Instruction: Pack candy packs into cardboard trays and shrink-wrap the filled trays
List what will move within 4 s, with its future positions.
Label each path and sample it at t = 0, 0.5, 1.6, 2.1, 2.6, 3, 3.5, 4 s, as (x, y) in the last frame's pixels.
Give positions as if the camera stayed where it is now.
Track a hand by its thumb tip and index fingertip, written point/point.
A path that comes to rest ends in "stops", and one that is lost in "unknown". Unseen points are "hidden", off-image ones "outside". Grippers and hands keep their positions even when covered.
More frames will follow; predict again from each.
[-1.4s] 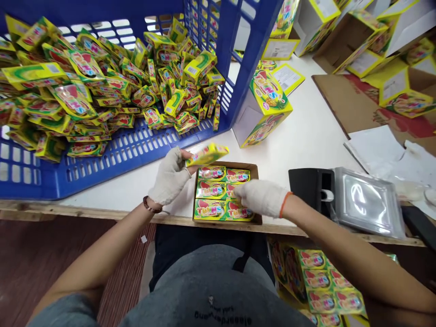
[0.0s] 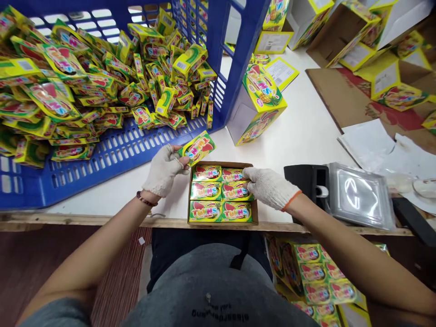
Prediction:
yellow-green candy pack: (198, 148) (209, 157) (230, 172) (228, 176) (230, 177) stops
yellow-green candy pack: (176, 120) (176, 120) hidden (178, 140) (207, 201) (203, 214) stops
yellow-green candy pack: hidden hidden hidden (157, 127) (157, 127) (159, 144) (187, 163) (199, 195)
left hand: (190, 158)/(181, 150) (203, 169)/(194, 162) unknown
right hand: (245, 185)/(241, 184) (231, 184)/(227, 183) (240, 173)/(235, 170) (237, 182)/(229, 181) (218, 192)/(214, 194) (212, 211)/(213, 214) (200, 176)/(211, 160) (211, 187)/(208, 187)

